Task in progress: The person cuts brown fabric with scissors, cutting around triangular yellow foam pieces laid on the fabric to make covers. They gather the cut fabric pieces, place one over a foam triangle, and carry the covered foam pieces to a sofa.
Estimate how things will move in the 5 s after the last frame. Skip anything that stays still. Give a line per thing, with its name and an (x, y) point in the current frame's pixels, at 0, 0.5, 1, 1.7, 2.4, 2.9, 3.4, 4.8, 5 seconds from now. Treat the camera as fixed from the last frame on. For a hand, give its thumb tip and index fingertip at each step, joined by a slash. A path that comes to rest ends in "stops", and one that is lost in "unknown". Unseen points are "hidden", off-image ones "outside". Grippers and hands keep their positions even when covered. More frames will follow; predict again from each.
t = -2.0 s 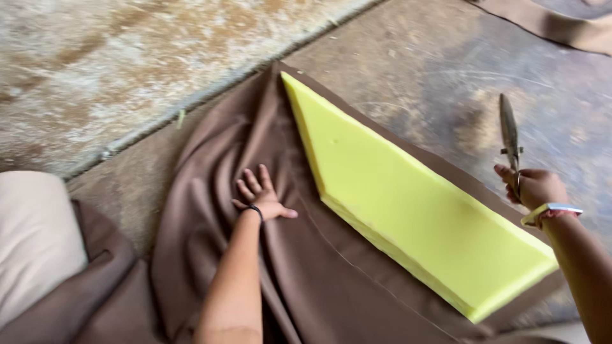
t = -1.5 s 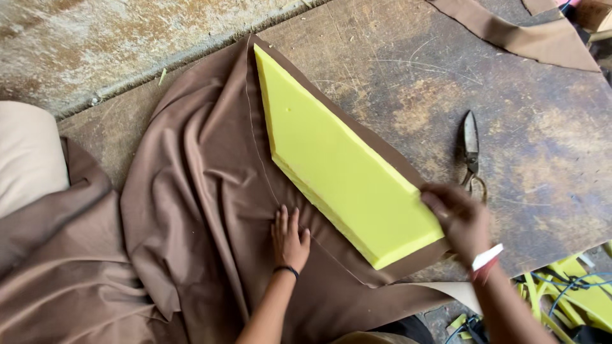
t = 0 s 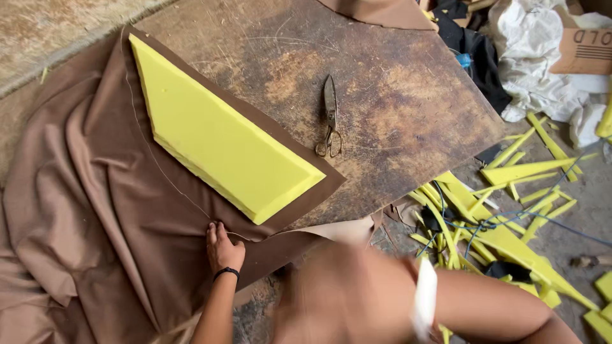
metal scissors with brass handles: (331, 118) (328, 107) (372, 87) stops
yellow trapezoid foam panel: (218, 139) (218, 139) (218, 139) (208, 127) (365, 119) (345, 181) stops
cut brown fabric cover piece: (196, 189) (201, 187) (194, 182) (196, 180) (140, 17) (205, 91) (251, 103) (283, 127) (289, 130)
left hand: (239, 238)/(221, 221) (264, 222)/(264, 231) (255, 213)/(261, 219) (254, 209)/(258, 208) outside (271, 158)/(281, 147) (298, 184)/(302, 166) (289, 196)/(294, 195) (306, 198)/(304, 194)
right hand: (311, 302)/(292, 285) (326, 143)/(334, 120) (383, 116)/(374, 107) (267, 136)/(283, 142) (436, 150)/(423, 138) (316, 132)/(298, 151) (323, 91)/(314, 88) (374, 110)/(374, 112) (377, 107)/(377, 111)

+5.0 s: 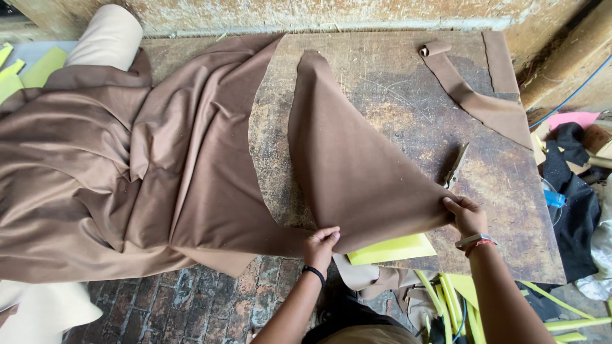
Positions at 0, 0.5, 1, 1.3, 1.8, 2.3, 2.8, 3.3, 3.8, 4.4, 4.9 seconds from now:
yellow trapezoid foam panel: (390, 248) hidden hidden hidden hidden (350, 170) (311, 162) (134, 321) outside outside outside
cut brown fabric cover piece: (359, 170) (360, 184) (353, 191) (352, 195) (341, 185) (346, 172) (312, 162) (145, 311) outside outside outside
left hand: (338, 233)/(338, 228) (340, 249)/(340, 244) (339, 267)/(334, 263) (333, 275)/(331, 271) (342, 265)/(327, 251) (347, 224)/(337, 228) (339, 220)/(334, 221) (205, 337)/(209, 333) outside outside outside
right hand: (446, 197)/(444, 200) (444, 219)/(444, 222) (432, 236)/(430, 241) (430, 245)/(428, 247) (406, 251)/(410, 231) (405, 203)/(422, 212) (386, 185)/(400, 194) (228, 265)/(245, 253) outside outside outside

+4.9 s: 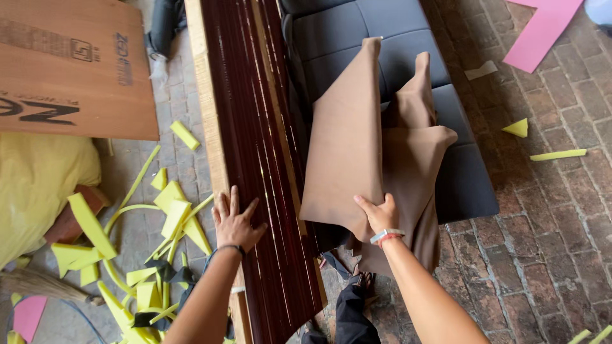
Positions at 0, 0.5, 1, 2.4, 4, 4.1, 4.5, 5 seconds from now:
yellow trapezoid foam panel: (346, 148) (333, 102) (339, 114) hidden hidden hidden hidden hidden
cut brown fabric cover piece: (346, 148) (333, 102) (337, 114) hidden hidden hidden hidden hidden
left hand: (264, 227)/(255, 200) (263, 223)/(256, 199) (262, 221)/(256, 198) outside outside outside outside outside
right hand: (356, 199)/(377, 201) (342, 142)/(352, 146) (322, 201)/(324, 201) outside outside outside outside outside

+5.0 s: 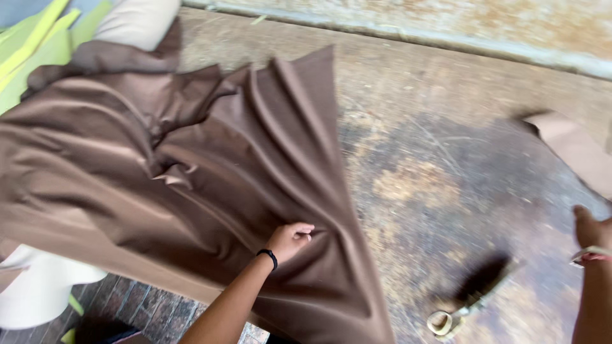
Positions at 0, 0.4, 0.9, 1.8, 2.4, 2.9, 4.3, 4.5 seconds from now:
large brown fabric sheet: (201, 196) (197, 177) (212, 161) (294, 110) (285, 127) (293, 122) (227, 191) (216, 192)
left hand: (308, 237)/(313, 226) (213, 128)/(216, 117) (219, 113)/(233, 82) outside (212, 46)/(190, 34) (289, 63)/(285, 42) (192, 289)/(204, 263) (197, 276)/(205, 262)
right hand: (537, 197)/(559, 193) (351, 149)/(371, 129) (336, 99)/(355, 89) unknown

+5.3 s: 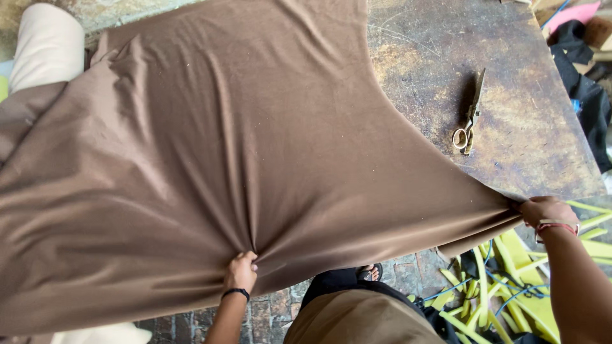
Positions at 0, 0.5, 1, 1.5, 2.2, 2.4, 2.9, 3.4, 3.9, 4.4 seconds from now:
large brown fabric sheet: (220, 167) (256, 128) (303, 125) (316, 127) (315, 127) (305, 138) (245, 150) (184, 152) stops
left hand: (250, 263)/(255, 256) (365, 229)/(375, 212) (441, 230)/(451, 195) (434, 230)/(447, 194) (435, 225)/(448, 190) (433, 220)/(444, 190) (357, 237)/(342, 220) (249, 331)/(243, 321) outside outside
right hand: (512, 205)/(520, 208) (497, 234)/(520, 225) (522, 250)/(519, 239) (611, 225)/(608, 219) (582, 204)/(586, 196) (596, 187)/(595, 184) (473, 176)/(473, 169) (286, 248)/(286, 241) (180, 291)/(183, 288) outside

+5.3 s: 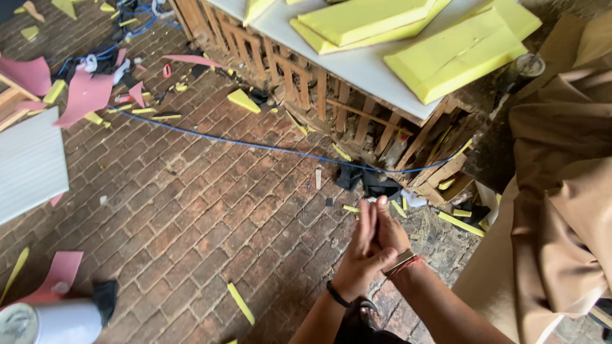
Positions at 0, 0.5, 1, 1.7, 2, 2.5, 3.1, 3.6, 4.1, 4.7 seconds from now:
yellow foam triangle with seams: hidden outside outside outside outside (386, 21) (389, 24) (381, 45) (364, 51) (363, 51)
yellow beveled foam triangle: hidden outside outside outside outside (336, 1) stops
long flat knife: hidden hidden hidden outside outside outside outside (391, 43) (402, 51) (371, 58)
left hand: (391, 250)/(358, 199) (324, 179)/(286, 140) (325, 69)/(294, 44) (311, 25)/(308, 18) (320, 36)/(318, 22) (303, 30)/(307, 27) (353, 33)/(361, 30) (399, 52)/(405, 44) (383, 55)/(387, 47) (382, 56)/(387, 47)
right hand: (378, 200)/(365, 211) (307, 145)/(299, 158) (319, 59)/(307, 65) (372, 27)/(372, 34) (375, 18)/(372, 33) (412, 46)/(408, 49) (364, 47)/(351, 50) (365, 102)/(356, 100) (364, 98)/(355, 95) (344, 95)/(338, 92)

